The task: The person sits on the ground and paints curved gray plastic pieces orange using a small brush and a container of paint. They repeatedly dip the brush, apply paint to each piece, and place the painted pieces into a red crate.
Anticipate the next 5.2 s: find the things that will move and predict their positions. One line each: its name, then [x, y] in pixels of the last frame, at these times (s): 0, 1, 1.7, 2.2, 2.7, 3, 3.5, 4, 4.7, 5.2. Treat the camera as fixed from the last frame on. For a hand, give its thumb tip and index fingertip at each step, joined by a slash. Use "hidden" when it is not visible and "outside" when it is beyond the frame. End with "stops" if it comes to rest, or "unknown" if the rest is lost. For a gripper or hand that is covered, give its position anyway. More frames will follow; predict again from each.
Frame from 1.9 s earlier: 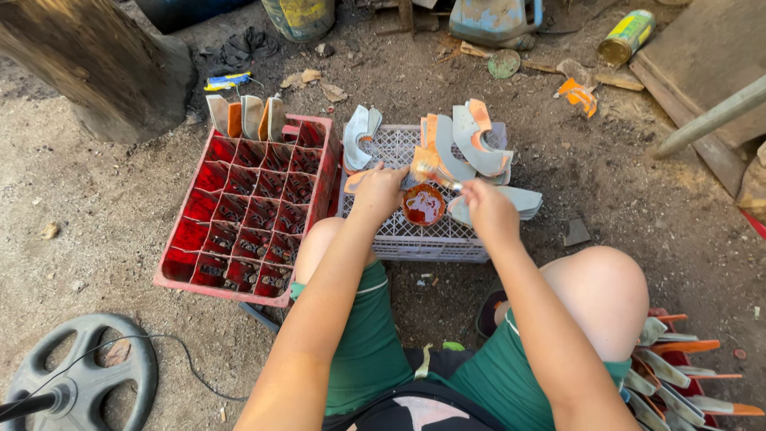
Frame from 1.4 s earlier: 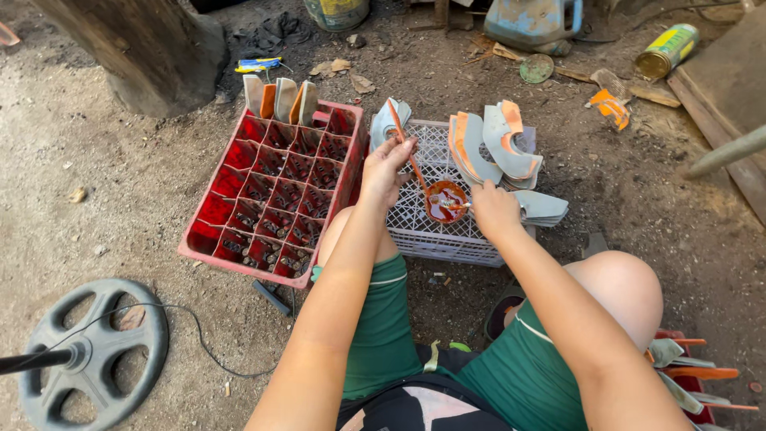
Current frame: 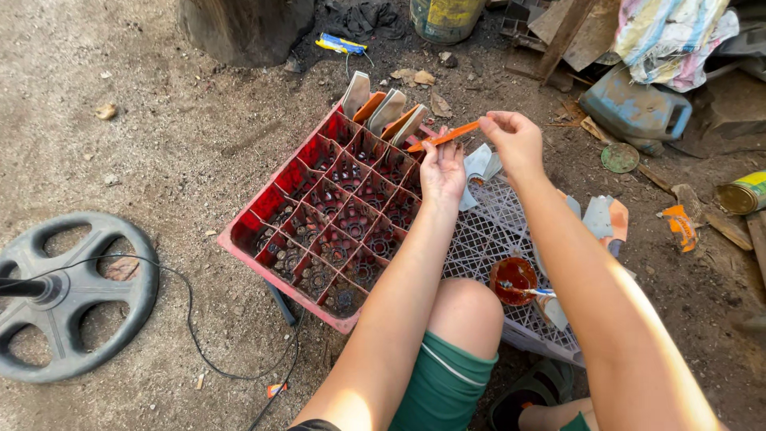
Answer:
orange curved plastic piece: [444, 136] [429, 136] [436, 133] [433, 138] [435, 141] [447, 154] stops
stack of gray curved plastic pieces: [602, 224] [602, 224] [602, 224] [602, 224] [602, 224] [602, 224] [602, 224] [598, 239] [594, 248] [648, 271]
left hand: [424, 144]/[437, 134] [428, 188]/[421, 178] [388, 206]/[392, 190] [416, 146]/[422, 131] [426, 162]/[426, 141] [487, 186]/[491, 159] [574, 291]/[588, 275] [547, 305]/[559, 297] [553, 295]/[567, 276] [512, 192]/[503, 172]
right hand: [483, 120]/[487, 115] [445, 108]/[454, 109] [453, 103]/[459, 104] [438, 124]/[451, 116] [487, 121]/[489, 123] [602, 208]/[608, 199] [628, 288]/[634, 277] [582, 277]/[609, 264] [610, 266]/[622, 259] [641, 320]/[626, 310]

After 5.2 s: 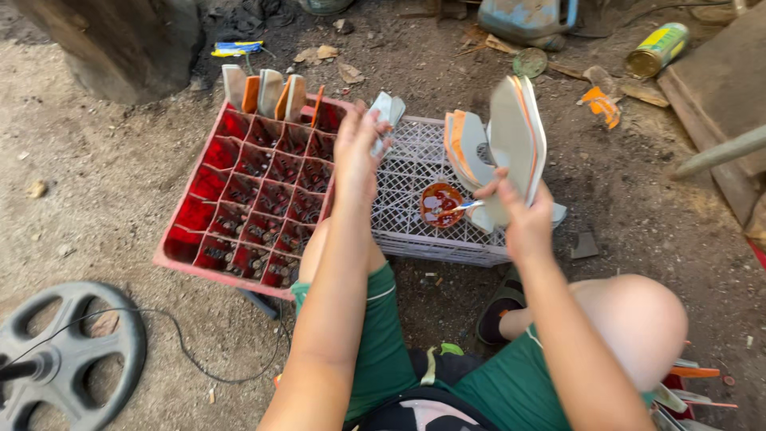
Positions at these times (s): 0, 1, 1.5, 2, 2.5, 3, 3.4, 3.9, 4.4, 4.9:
stack of gray curved plastic pieces: [517, 144] [503, 150] stops
gray curved plastic piece: hidden [409, 220] [402, 200] [367, 174] [375, 184] [394, 176] [403, 177] [418, 171] [430, 168] [426, 158]
pale orange curved plastic piece: hidden hidden [401, 185] [397, 184] [397, 210] [396, 249] stops
left hand: [367, 120]/[361, 106] [351, 140]/[344, 126] [410, 161]/[394, 158] [360, 137]/[348, 124] [356, 134]/[346, 121] [371, 132]/[370, 128] [382, 133]/[376, 126] [389, 138]/[398, 131] [406, 141]/[418, 125] [399, 138]/[415, 123]
right hand: [504, 184]/[496, 182] [396, 241]/[394, 245] [411, 188]/[391, 206] [398, 180]/[389, 198] [372, 227]/[386, 221] [415, 230]/[423, 193] [437, 216]/[462, 147] [440, 215]/[440, 186] [452, 219]/[449, 186] [448, 214]/[446, 180]

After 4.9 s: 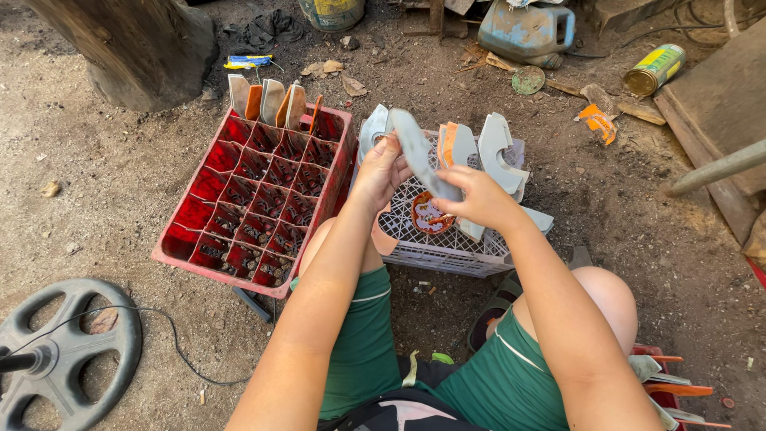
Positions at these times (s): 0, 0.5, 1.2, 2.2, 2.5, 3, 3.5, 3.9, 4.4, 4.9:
small blue and white brush: [440, 218] [440, 218] [440, 218] [453, 212] [451, 207] [469, 186] [463, 210] [469, 177] [459, 202] [465, 190]
gray curved plastic piece: [418, 156] [432, 149] [463, 184] [427, 185] [427, 186] [422, 176] [420, 174] [404, 161] [409, 161] [417, 165]
left hand: [392, 136]/[410, 124] [433, 166]/[439, 157] [454, 218]/[452, 178] [427, 210]/[418, 198] [426, 212]/[418, 200] [410, 199]/[414, 184] [408, 198]/[413, 180] [404, 185]/[396, 166] [406, 187]/[401, 168] [407, 190]/[407, 168]
right hand: [436, 208]/[436, 176] [454, 187]/[460, 167] [509, 138]/[485, 151] [461, 218]/[469, 212] [462, 214]/[464, 206] [488, 200]/[495, 197] [477, 216]/[480, 212] [490, 196]/[492, 188] [478, 210]/[481, 206] [485, 207]/[483, 201]

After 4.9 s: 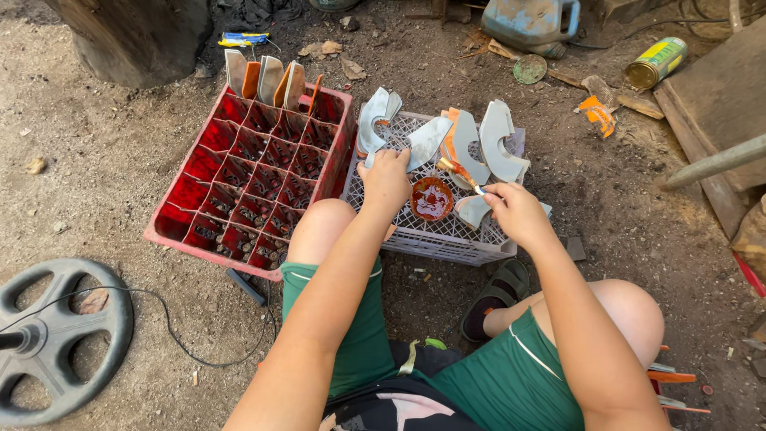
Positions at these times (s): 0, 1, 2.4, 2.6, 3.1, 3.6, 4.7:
small blue and white brush: [468, 178] [469, 165] [472, 164] [482, 161] [487, 152] [458, 172] [453, 165]
gray curved plastic piece: [416, 152] [428, 155] [430, 161] [429, 158] [428, 157] [429, 156] [427, 171]
left hand: [406, 177]/[406, 155] [408, 186]/[417, 160] [412, 189]/[420, 159] [408, 192]/[415, 160] [408, 187]/[412, 153] [410, 180]/[417, 157] [413, 162]/[436, 171]
right hand: [485, 197]/[483, 190] [471, 187]/[475, 184] [479, 179]/[482, 174] [494, 179]/[497, 173] [507, 171]/[502, 163] [474, 187]/[470, 178] [475, 176]/[473, 165]

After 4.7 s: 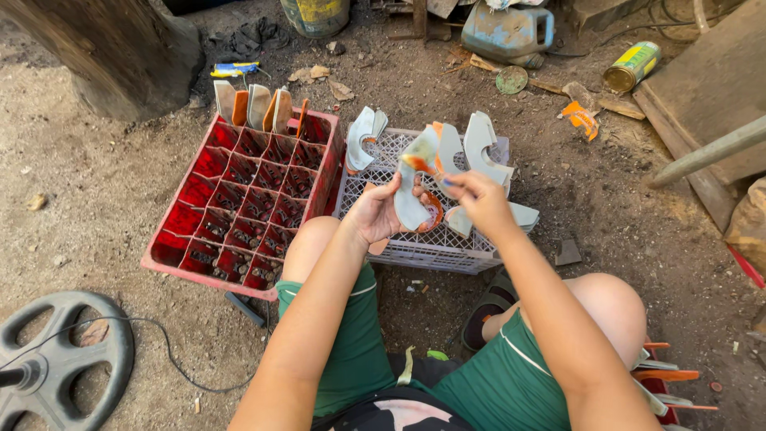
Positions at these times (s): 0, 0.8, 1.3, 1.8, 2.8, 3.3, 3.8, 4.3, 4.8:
small blue and white brush: [436, 172] [477, 144] [469, 154] [476, 144] [471, 151] [466, 152] [439, 170] [461, 155] [451, 165]
gray curved plastic piece: [409, 180] [413, 176] [407, 173] [412, 173] [410, 173] [411, 173] [407, 171] [405, 165] [402, 165]
left hand: [396, 172]/[419, 180] [397, 172]/[423, 182] [389, 168]/[415, 176] [397, 171]/[422, 179] [395, 169]/[419, 178] [399, 169]/[421, 179] [393, 166]/[416, 174] [391, 167]/[413, 172] [401, 192]/[391, 174]
right hand: [458, 181]/[455, 171] [490, 164]/[489, 152] [484, 175]/[479, 164] [492, 165]/[486, 156] [491, 163]/[491, 150] [474, 171]/[473, 159] [464, 178]/[462, 168] [475, 178]/[471, 166] [467, 185]/[467, 175]

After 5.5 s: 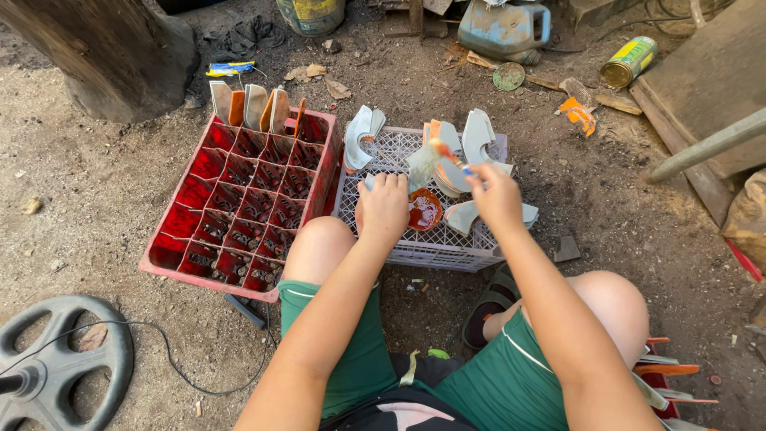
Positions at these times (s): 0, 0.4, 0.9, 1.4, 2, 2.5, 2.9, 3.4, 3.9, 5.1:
small blue and white brush: [458, 163] [471, 156] [480, 165] [528, 140] [500, 140] [446, 198] [441, 204] [463, 181] [464, 189] [467, 183]
gray curved plastic piece: [414, 175] [414, 174] [411, 159] [455, 149] [459, 192] [423, 172] [426, 177] [429, 185] [426, 183] [432, 191]
left hand: [397, 202]/[401, 186] [405, 202]/[403, 184] [413, 167]/[428, 158] [445, 214]/[426, 184] [425, 205]/[448, 178] [407, 203]/[403, 186] [407, 204]/[405, 185] [401, 204]/[410, 186] [396, 201]/[409, 182] [398, 194]/[409, 189]
right hand: [468, 181]/[470, 172] [483, 178]/[486, 169] [468, 174]/[452, 187] [484, 161]/[491, 170] [479, 177]/[481, 179] [459, 205]/[467, 210] [458, 205]/[467, 214] [470, 196]/[471, 201] [480, 199]/[481, 202] [481, 192]/[489, 195]

